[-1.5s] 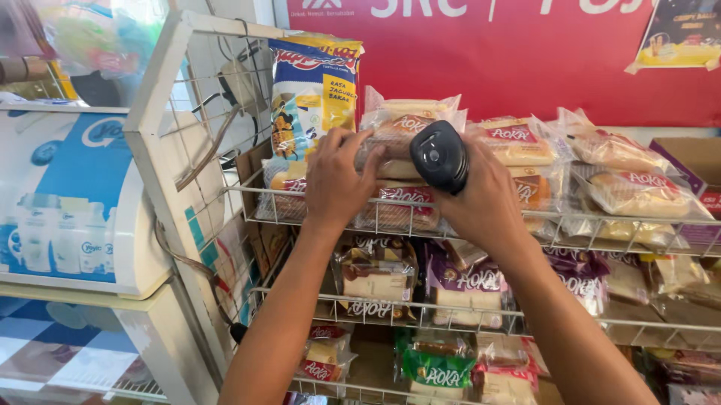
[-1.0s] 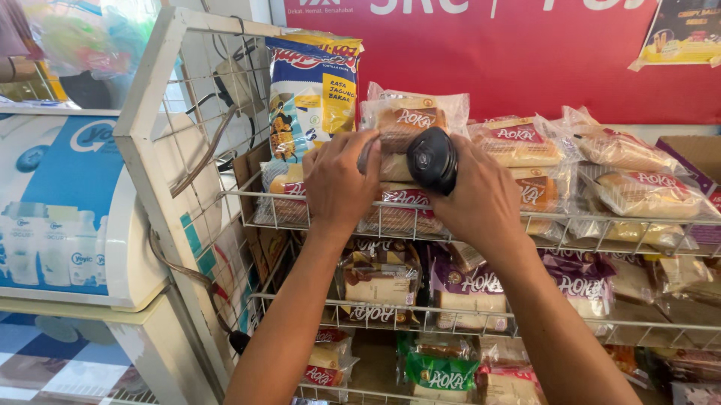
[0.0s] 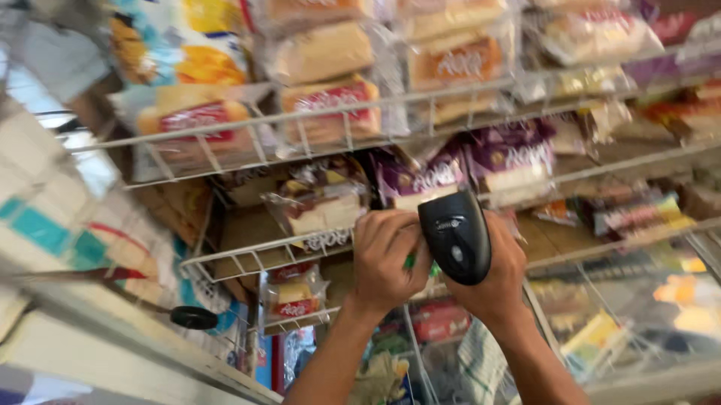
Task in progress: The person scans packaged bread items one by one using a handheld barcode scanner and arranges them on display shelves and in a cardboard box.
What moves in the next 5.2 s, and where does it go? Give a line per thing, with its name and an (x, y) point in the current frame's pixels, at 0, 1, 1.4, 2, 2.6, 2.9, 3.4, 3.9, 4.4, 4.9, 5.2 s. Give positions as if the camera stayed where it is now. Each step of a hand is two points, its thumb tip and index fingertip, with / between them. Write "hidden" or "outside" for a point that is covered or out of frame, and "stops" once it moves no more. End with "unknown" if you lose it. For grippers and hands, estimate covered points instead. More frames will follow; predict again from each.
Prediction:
black handheld barcode scanner: (455, 235) outside outside outside outside outside outside outside outside (538, 389) (545, 383)
green Aoka bread pack: hidden outside outside outside outside outside (547, 393) (486, 355) (468, 362) (480, 391) (481, 381)
left hand: (428, 241)/(423, 225) outside outside outside outside outside outside/(525, 402) (480, 398)/(468, 357) (460, 394)/(455, 368) outside (441, 387)/(426, 350)
right hand: (445, 246)/(464, 210) outside outside outside outside outside outside outside outside (518, 393)/(516, 386) (517, 393)/(527, 377)

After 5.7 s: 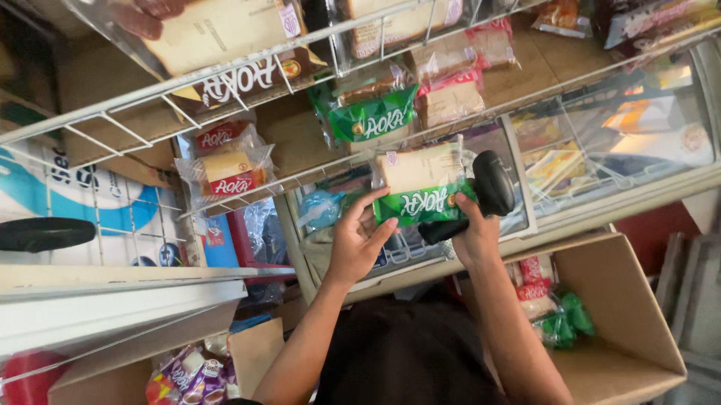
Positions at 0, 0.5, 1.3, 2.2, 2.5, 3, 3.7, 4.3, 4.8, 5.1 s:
black handheld barcode scanner: (491, 186) (463, 108) (437, 86) (572, 344) (549, 348) (497, 332) (586, 328) (583, 272) (524, 240) (471, 242)
green Aoka bread pack: (420, 182) (377, 118) (365, 98) hidden hidden hidden hidden (360, 114) stops
red Aoka bread pack: (490, 353) (490, 353) (490, 353) (490, 353) (490, 353) (497, 350) (523, 303) (500, 265) (449, 234) (417, 228)
left hand: (397, 222)/(390, 190) (349, 145)/(332, 122) (344, 119)/(336, 100) (531, 309)/(529, 305) (530, 315)/(520, 313) (517, 310)/(509, 310) (523, 285)/(514, 268) (508, 272)/(514, 241) (462, 247)/(443, 218) (430, 243)/(409, 217)
right hand: (458, 198)/(469, 176) (419, 128)/(443, 92) (414, 99)/(428, 81) (552, 334)/(550, 338) (538, 348)/(538, 349) (493, 339)/(502, 326) (564, 323)/(570, 318) (548, 275)/(555, 267) (506, 250)/(508, 250) (459, 262)/(462, 268)

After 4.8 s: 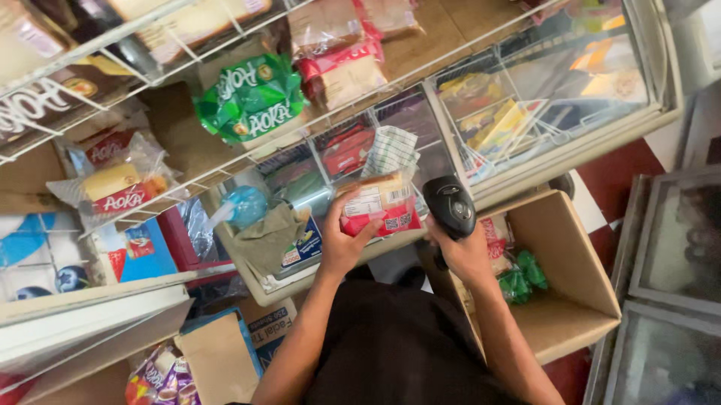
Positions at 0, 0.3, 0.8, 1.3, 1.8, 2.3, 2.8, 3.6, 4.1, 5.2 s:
black handheld barcode scanner: (449, 207) (391, 216) (417, 172) (440, 124) (411, 95) (386, 89) (443, 176) (505, 283) (495, 274) (504, 280)
red Aoka bread pack: (379, 206) (343, 203) (347, 204) (352, 125) (347, 82) (335, 68) (347, 67) stops
left hand: (381, 222)/(360, 193) (349, 221)/(324, 195) (332, 231)/(299, 203) (317, 178)/(301, 148) (343, 130)/(329, 104) (337, 125)/(325, 93) (413, 192)/(413, 178) (479, 271)/(469, 268) (480, 271)/(468, 268) (486, 264)/(480, 237)
right hand: (431, 220)/(435, 219) (377, 239)/(384, 244) (401, 182)/(399, 170) (397, 140)/(412, 126) (387, 111)/(401, 101) (372, 107)/(387, 91) (421, 179)/(436, 170) (490, 285)/(494, 286) (482, 276)/(482, 272) (489, 285)/(492, 284)

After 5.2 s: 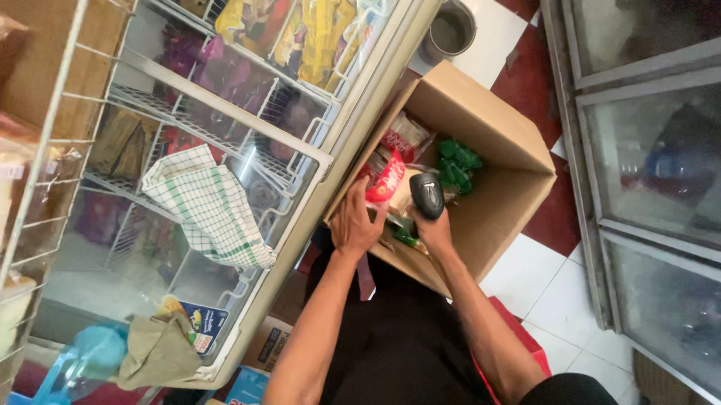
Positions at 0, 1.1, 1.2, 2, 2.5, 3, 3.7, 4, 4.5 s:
black handheld barcode scanner: (426, 195) (285, 261) (254, 277) (144, 320) (185, 345) (188, 323) (142, 223) (33, 195) outside
red Aoka bread pack: (391, 182) (248, 199) (230, 209) (190, 245) (182, 218) (179, 246) (162, 207) outside outside
left hand: (386, 206)/(366, 178) (230, 296)/(179, 266) (218, 312)/(185, 260) (123, 328)/(162, 300) (136, 318)/(157, 287) (120, 392)/(85, 370) (71, 346)/(41, 320) outside outside
right hand: (411, 210)/(416, 204) (253, 279)/(258, 259) (233, 300)/(235, 274) (137, 341)/(139, 306) (179, 372)/(202, 367) (166, 353)/(171, 305) (143, 272)/(128, 215) (40, 251)/(8, 206) outside

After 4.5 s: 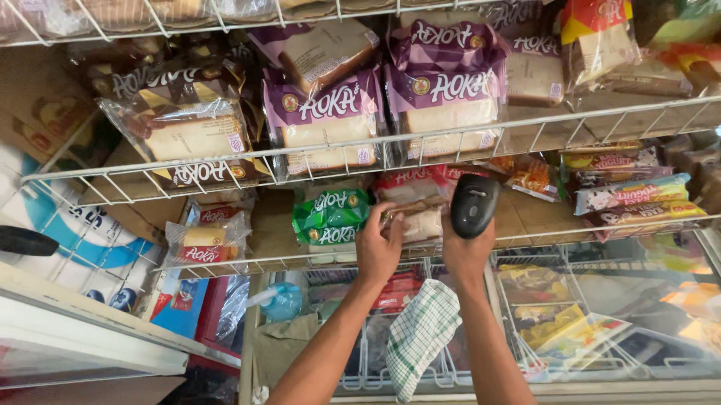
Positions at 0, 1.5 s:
black handheld barcode scanner: (473, 205) outside
left hand: (401, 219)/(396, 207) outside
right hand: (446, 210)/(458, 205) outside

